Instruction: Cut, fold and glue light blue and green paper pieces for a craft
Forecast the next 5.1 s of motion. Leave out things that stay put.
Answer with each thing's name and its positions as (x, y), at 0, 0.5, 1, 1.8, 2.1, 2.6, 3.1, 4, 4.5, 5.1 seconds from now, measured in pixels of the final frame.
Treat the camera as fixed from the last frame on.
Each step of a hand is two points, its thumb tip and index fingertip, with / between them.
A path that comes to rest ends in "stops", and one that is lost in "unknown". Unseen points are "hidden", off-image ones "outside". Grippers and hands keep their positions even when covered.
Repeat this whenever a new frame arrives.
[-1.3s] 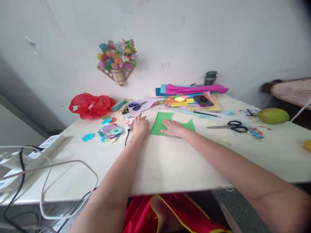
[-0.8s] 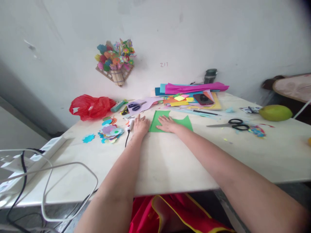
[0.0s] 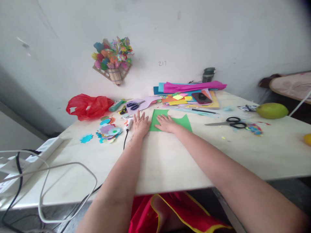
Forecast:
left hand: (150, 121)/(149, 118) (150, 124)/(147, 117) (150, 127)/(146, 118) (157, 126)/(153, 120) (158, 125)/(153, 119) (157, 125)/(154, 115) (152, 123)/(153, 118) (150, 120)/(150, 113) (153, 122)/(154, 116) (152, 121)/(152, 116)

